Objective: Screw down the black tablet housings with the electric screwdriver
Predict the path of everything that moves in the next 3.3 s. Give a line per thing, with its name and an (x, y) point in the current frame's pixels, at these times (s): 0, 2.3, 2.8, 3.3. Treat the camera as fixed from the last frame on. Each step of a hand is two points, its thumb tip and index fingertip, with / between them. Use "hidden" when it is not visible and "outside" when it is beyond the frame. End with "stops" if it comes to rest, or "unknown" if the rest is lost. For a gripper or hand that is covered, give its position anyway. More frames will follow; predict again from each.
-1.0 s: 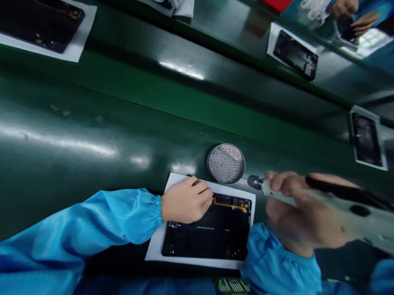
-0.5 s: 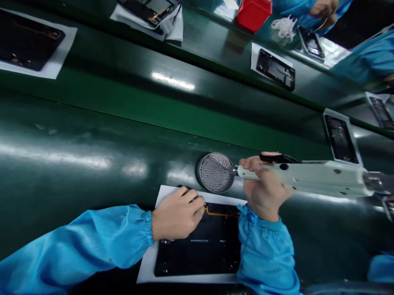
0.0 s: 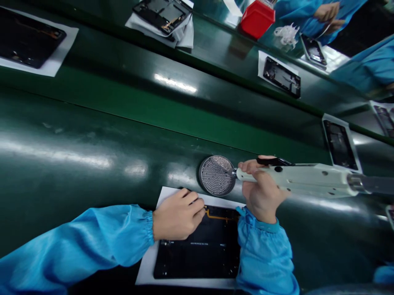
white electric screwdriver: (302, 179) (357, 228) (333, 221) (336, 210)
black tablet housing on white sheet: (198, 243) (198, 243) (213, 240) (231, 99)
left hand: (201, 216)/(203, 209) (190, 192)/(194, 188) (192, 188)/(191, 190) (219, 64)/(213, 55)
right hand: (252, 169)/(262, 160) (315, 201)/(328, 208) (314, 205)/(316, 207) (334, 198)/(320, 191)

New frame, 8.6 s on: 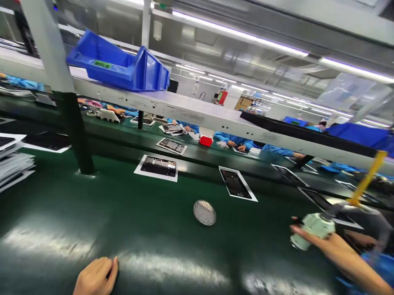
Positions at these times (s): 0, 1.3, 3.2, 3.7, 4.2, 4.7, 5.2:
white electric screwdriver: (314, 229) (271, 204) hidden hidden (272, 208) (259, 196) (263, 195)
black tablet housing on white sheet: (236, 184) (234, 181) (237, 198) (223, 238) (225, 225) (202, 246) (207, 251)
left hand: (117, 259)/(110, 278) (218, 197)/(217, 194) (220, 203)/(224, 202) (189, 233)/(193, 228) (193, 234)/(193, 235) (174, 221)/(179, 220) (174, 223)/(179, 223)
right hand: (288, 220)/(298, 220) (265, 201)/(265, 199) unknown

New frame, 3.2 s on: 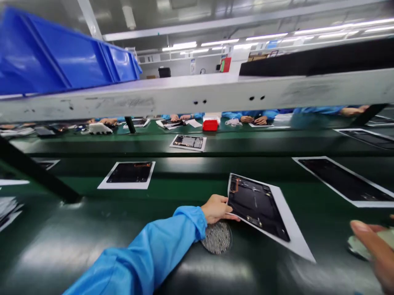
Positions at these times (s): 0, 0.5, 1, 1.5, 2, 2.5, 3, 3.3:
white electric screwdriver: hidden hidden (328, 217) (298, 200) (304, 196) (308, 209) (278, 226) (259, 214)
black tablet housing on white sheet: (257, 206) (242, 288) (245, 255) outside outside outside stops
left hand: (235, 211)/(241, 207) (193, 268)/(201, 255) (201, 266)/(204, 263) (175, 246)/(183, 243) (176, 251)/(184, 248) (199, 258)/(198, 257) (211, 269)/(210, 271) (213, 257)/(213, 262)

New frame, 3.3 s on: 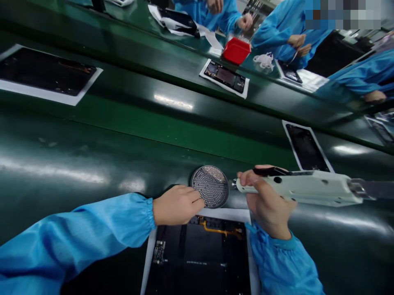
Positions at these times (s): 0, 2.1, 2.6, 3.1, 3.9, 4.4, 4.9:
white electric screwdriver: (302, 188) hidden (329, 260) (289, 232) (278, 239) (320, 209) (291, 180)

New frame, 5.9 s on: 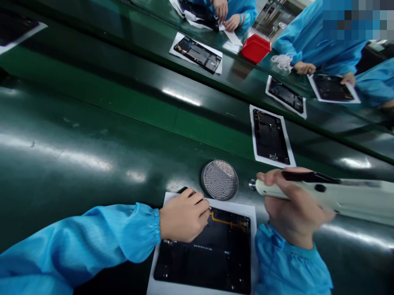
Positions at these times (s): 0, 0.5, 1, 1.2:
white electric screwdriver: (329, 195) (281, 216) (273, 213) (271, 214)
right hand: (276, 178)/(285, 171) (229, 203)/(234, 195) (225, 203)/(229, 195) (227, 204)/(231, 195)

